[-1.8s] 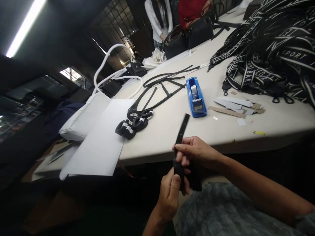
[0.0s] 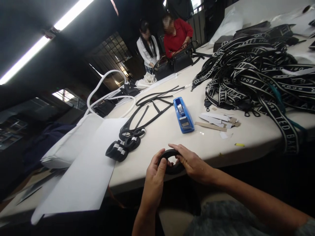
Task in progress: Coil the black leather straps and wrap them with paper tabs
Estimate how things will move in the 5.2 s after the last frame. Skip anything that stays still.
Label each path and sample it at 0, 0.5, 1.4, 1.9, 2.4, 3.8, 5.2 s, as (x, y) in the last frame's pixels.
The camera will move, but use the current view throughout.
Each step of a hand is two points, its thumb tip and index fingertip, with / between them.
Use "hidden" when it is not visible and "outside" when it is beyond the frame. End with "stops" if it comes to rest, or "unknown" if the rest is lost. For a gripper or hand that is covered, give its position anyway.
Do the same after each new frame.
black leather strap: (171, 161) (162, 158) (177, 184) (198, 184) (160, 162) (166, 164) (168, 165)
paper tab: (210, 127) (210, 127) (210, 127) (210, 127) (199, 125) (160, 160) (185, 179)
left hand: (164, 157)/(164, 149) (150, 156)/(150, 149) unknown
right hand: (175, 156)/(167, 145) (170, 150)/(162, 142) (183, 180)/(172, 173) (206, 166)/(197, 163) (205, 127)/(205, 125) (170, 171)/(166, 168) (179, 176)/(178, 174)

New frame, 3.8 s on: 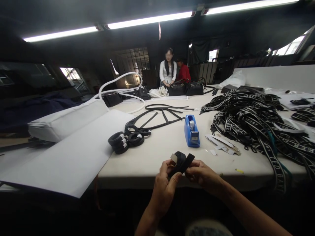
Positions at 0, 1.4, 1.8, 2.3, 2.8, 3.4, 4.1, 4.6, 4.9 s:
black leather strap: (181, 163) (181, 166) (184, 175) (185, 177) (184, 179) (181, 179) (186, 179) (185, 177) (186, 177)
paper tab: (175, 159) (198, 182) (191, 176) (192, 173) (191, 171) (189, 174) (194, 184) (196, 183) (199, 186)
left hand: (179, 172)/(178, 164) (183, 171)/(184, 165) (187, 179)/(190, 177) (189, 178)/(192, 174) (187, 181)/(189, 176) (187, 180)/(188, 178) (195, 195)/(199, 194) (195, 194)/(198, 185) (195, 193)/(198, 190)
right hand: (185, 170)/(179, 168) (193, 176)/(189, 176) (192, 174)/(188, 176) (191, 168)/(192, 173) (191, 168)/(191, 172) (190, 170)/(187, 172) (188, 179)/(192, 184) (188, 180)/(185, 172) (189, 180)/(187, 179)

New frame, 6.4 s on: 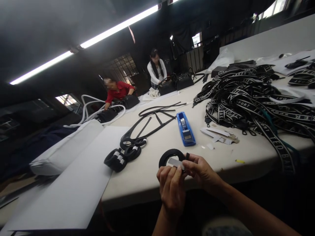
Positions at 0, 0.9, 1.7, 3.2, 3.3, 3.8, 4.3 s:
black leather strap: (172, 160) (184, 163) (184, 166) (187, 165) (184, 166) (180, 168) (179, 168)
paper tab: (175, 163) (183, 169) (184, 170) (185, 172) (182, 173) (181, 177) (179, 178)
left hand: (181, 173)/(182, 170) (187, 171)/(186, 165) (187, 175)/(183, 165) (188, 175)/(189, 164) (185, 175)/(187, 164) (183, 175)/(184, 169) (181, 176)/(181, 172)
right hand: (182, 162)/(181, 164) (187, 168)/(184, 163) (189, 166)/(189, 172) (189, 173)/(184, 172) (186, 173)/(188, 176) (184, 174)/(185, 178) (184, 173)/(183, 177)

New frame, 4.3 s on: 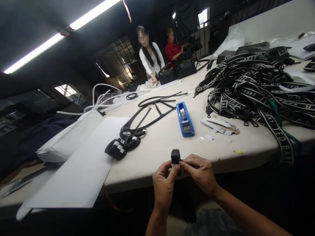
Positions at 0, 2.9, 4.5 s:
black leather strap: (175, 158) (21, 153) (65, 135)
paper tab: (175, 167) (21, 156) (70, 136)
pair of coiled black straps: (132, 142) (99, 124) (122, 87)
left hand: (177, 165)/(177, 162) (21, 151)/(18, 158) (68, 134)/(61, 137)
right hand: (180, 163)/(179, 166) (111, 136)/(116, 133) (122, 120)/(121, 121)

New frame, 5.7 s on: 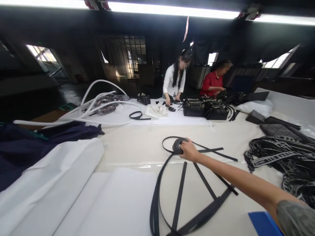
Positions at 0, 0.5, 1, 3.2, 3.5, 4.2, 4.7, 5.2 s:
black leather strap: hidden hidden outside hidden (160, 170) outside outside outside
paper tab: hidden hidden outside hidden (165, 176) outside outside outside
stack of coiled black straps: (179, 146) (178, 128) stops
coiled black strap with white tab: outside outside outside (185, 124) stops
right hand: (179, 156)/(181, 155) (176, 128)/(177, 126) outside (186, 127)/(186, 124) (191, 140)/(189, 138) outside outside outside

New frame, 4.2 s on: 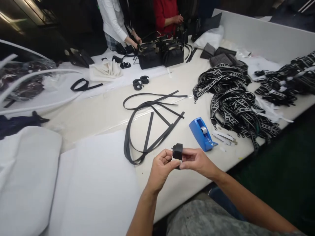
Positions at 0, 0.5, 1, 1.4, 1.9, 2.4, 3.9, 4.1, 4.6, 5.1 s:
black leather strap: (178, 153) (201, 150) (215, 138) (208, 145) (197, 153) (200, 152) (209, 155) (211, 154) (234, 165) (229, 166)
paper tab: (176, 159) (202, 160) (216, 145) (211, 151) (201, 159) (204, 158) (205, 155) (207, 153) (229, 162) (223, 164)
left hand: (180, 159)/(176, 158) (208, 158)/(204, 158) (218, 147)/(211, 141) (210, 156)/(207, 145) (197, 162)/(195, 149) (211, 160)/(205, 151) (211, 154)/(207, 154) (212, 154)/(207, 154) (229, 160)/(226, 162) (231, 164)/(228, 167)
right hand: (180, 166)/(175, 158) (206, 161)/(197, 156) (226, 145)/(214, 147) (224, 154)/(209, 152) (211, 160)/(200, 161) (212, 156)/(202, 157) (218, 149)/(218, 152) (221, 151)/(223, 155) (240, 164)/(237, 167) (227, 166)/(227, 168)

